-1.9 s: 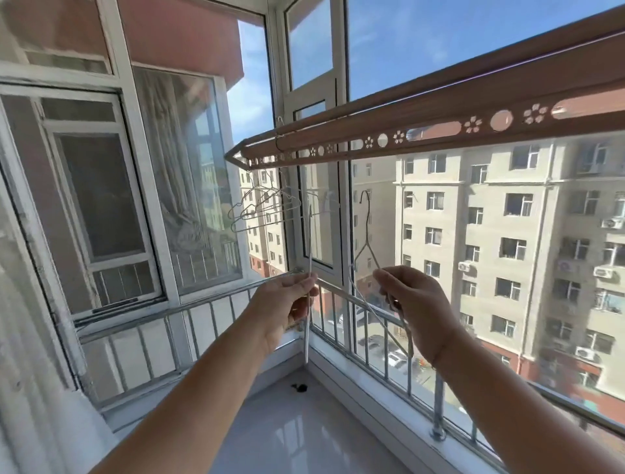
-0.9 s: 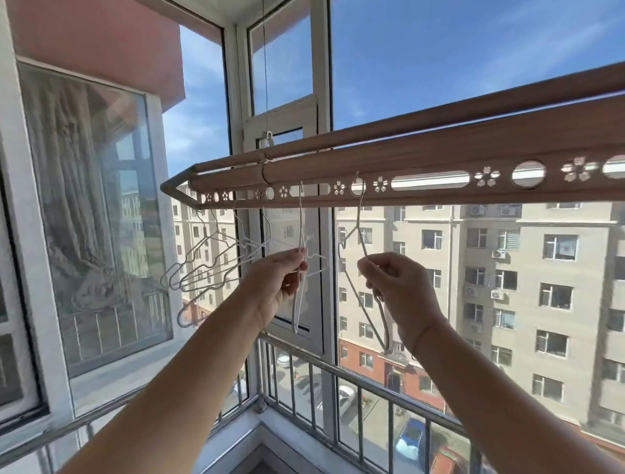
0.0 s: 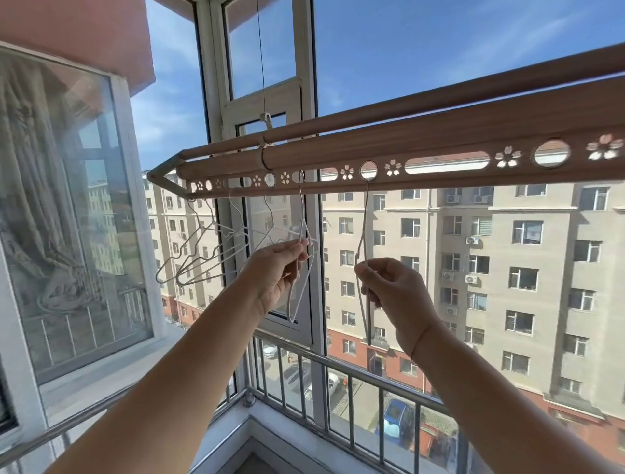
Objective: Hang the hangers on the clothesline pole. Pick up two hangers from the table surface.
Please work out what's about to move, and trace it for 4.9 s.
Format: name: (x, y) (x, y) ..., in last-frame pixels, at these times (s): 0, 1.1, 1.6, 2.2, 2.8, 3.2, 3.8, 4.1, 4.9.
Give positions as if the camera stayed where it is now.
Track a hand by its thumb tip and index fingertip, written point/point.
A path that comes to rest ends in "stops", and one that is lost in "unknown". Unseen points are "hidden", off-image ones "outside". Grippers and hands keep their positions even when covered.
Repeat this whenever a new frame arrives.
white wire hanger: (302, 262) (321, 276) hidden hidden hidden hidden hidden hidden hidden
left hand: (299, 249)/(309, 245) (366, 466)/(356, 437) outside unknown
right hand: (356, 266)/(357, 268) (419, 403)/(430, 369) outside unknown

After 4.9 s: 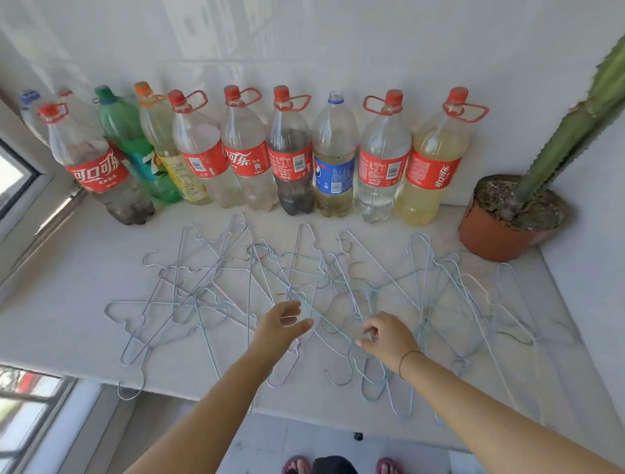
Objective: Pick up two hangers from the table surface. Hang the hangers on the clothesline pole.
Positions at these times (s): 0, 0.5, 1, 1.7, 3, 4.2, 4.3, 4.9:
white wire hanger: hidden hidden hidden (266, 296) (251, 288) outside outside hidden
light blue wire hanger: (353, 308) (341, 311) (383, 291) (442, 301) (364, 298) outside outside hidden
left hand: (312, 321)/(301, 305) (294, 372)/(286, 363) (316, 341)/(310, 333) (346, 337)/(346, 335) (278, 312)/(276, 306) outside outside unknown
right hand: (357, 340)/(360, 336) (332, 344)/(330, 345) (398, 294)/(399, 299) (449, 304)/(450, 309) (369, 304)/(368, 309) outside outside unknown

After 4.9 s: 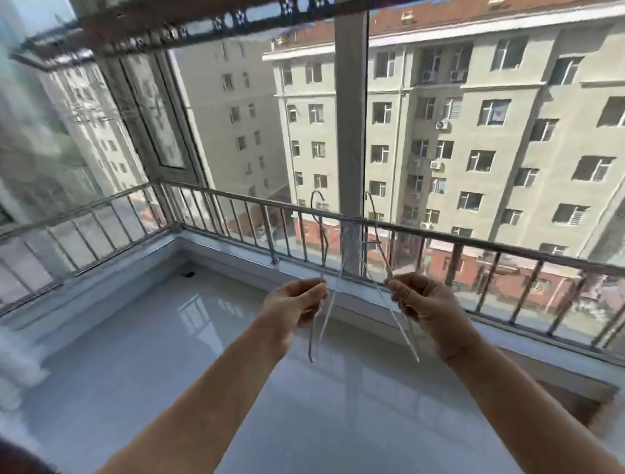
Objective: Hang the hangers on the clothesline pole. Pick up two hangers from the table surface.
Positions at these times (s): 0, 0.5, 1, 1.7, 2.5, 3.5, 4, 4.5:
white wire hanger: (325, 283) (151, 222) (131, 157) (112, 102) (127, 99) (123, 93) hidden hidden
light blue wire hanger: (386, 288) (220, 224) (181, 161) (152, 109) (161, 103) (152, 103) hidden hidden
left hand: (326, 290)/(327, 283) (156, 223)/(157, 219) (129, 157)/(135, 159) (115, 101)/(119, 101) (129, 98)/(134, 98) (183, 182)/(190, 175) (256, 217)/(268, 206) (369, 288)/(390, 272)
right hand: (388, 286)/(383, 288) (210, 220)/(209, 221) (173, 155)/(172, 157) (144, 101)/(142, 101) (153, 94)/(152, 95) (198, 163)/(209, 154) (280, 197)/(298, 189) (418, 272)/(450, 267)

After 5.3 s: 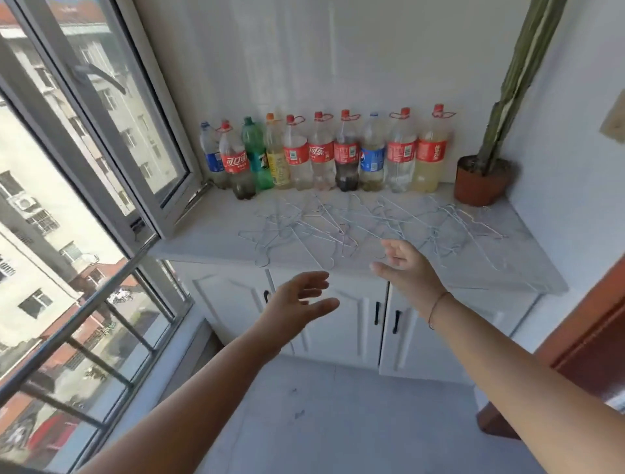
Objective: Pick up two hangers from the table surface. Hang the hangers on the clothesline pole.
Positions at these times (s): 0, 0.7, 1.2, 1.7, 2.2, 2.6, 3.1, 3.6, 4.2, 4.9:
mint green wire hanger: hidden (388, 220) (385, 215) (393, 199) (455, 187) (446, 189) (443, 190) (386, 203) (273, 291) outside
lavender blue wire hanger: hidden hidden (411, 250) (411, 250) (411, 250) (414, 240) (409, 219) (347, 228) (220, 365) outside
left hand: (337, 301)/(331, 274) (361, 239)/(354, 232) (351, 224)/(346, 221) (372, 212)/(368, 210) (406, 218)/(398, 222) (407, 209)/(405, 214) (412, 199)/(412, 199) (345, 208)/(346, 204) (202, 323)/(201, 315) unknown
right hand: (371, 263)/(378, 241) (407, 232)/(403, 232) (395, 239)/(393, 239) (405, 200)/(404, 199) (451, 191)/(450, 188) (456, 192)/(455, 189) (445, 186)/(445, 182) (378, 192)/(377, 192) (239, 274)/(239, 275) outside

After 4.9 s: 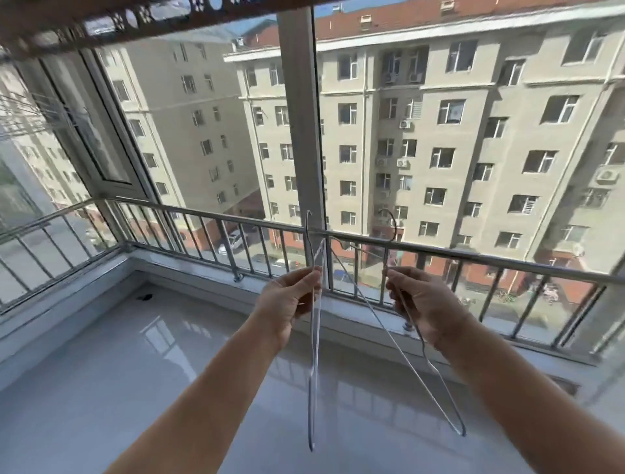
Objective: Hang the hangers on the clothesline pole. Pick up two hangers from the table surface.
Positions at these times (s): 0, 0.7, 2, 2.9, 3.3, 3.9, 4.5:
mint green wire hanger: (400, 318) (180, 208) (100, 117) (99, 123) (99, 123) (99, 123) hidden
lavender blue wire hanger: (316, 327) (149, 238) (102, 138) (120, 127) (117, 121) (117, 121) hidden
left hand: (319, 277)/(322, 273) (116, 176)/(125, 178) (51, 79)/(61, 82) (63, 125)/(71, 129) (91, 187)/(100, 187) (175, 237)/(189, 224) (341, 348)/(364, 324)
right hand: (386, 273)/(385, 273) (176, 175)/(175, 173) (86, 85)/(83, 84) (118, 123)/(121, 123) (130, 173)/(142, 169) (213, 214)/(244, 199) (412, 343)/(478, 342)

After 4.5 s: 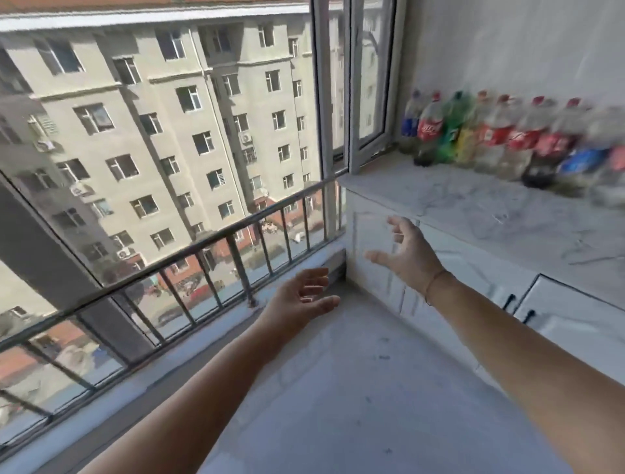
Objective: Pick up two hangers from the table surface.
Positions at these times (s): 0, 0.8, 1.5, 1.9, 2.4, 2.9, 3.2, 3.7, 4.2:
pale pink wire hanger: hidden hidden (599, 230) (599, 230) (602, 226) (610, 218) (606, 216) (606, 187) (607, 167)
left hand: (337, 301)/(330, 271) (477, 205)/(478, 192) (554, 201)/(549, 197) (552, 210)/(545, 209) (554, 205)/(549, 211) (559, 211)/(557, 218) (566, 211)/(556, 220) (553, 195)/(561, 195) (548, 188)/(555, 187)
right hand: (365, 251)/(385, 219) (530, 213)/(539, 209) (615, 222)/(616, 220) (595, 238)/(592, 238) (591, 232)/(594, 230) (619, 212)/(615, 211) (619, 211)/(617, 209) (624, 178)/(617, 191) outside

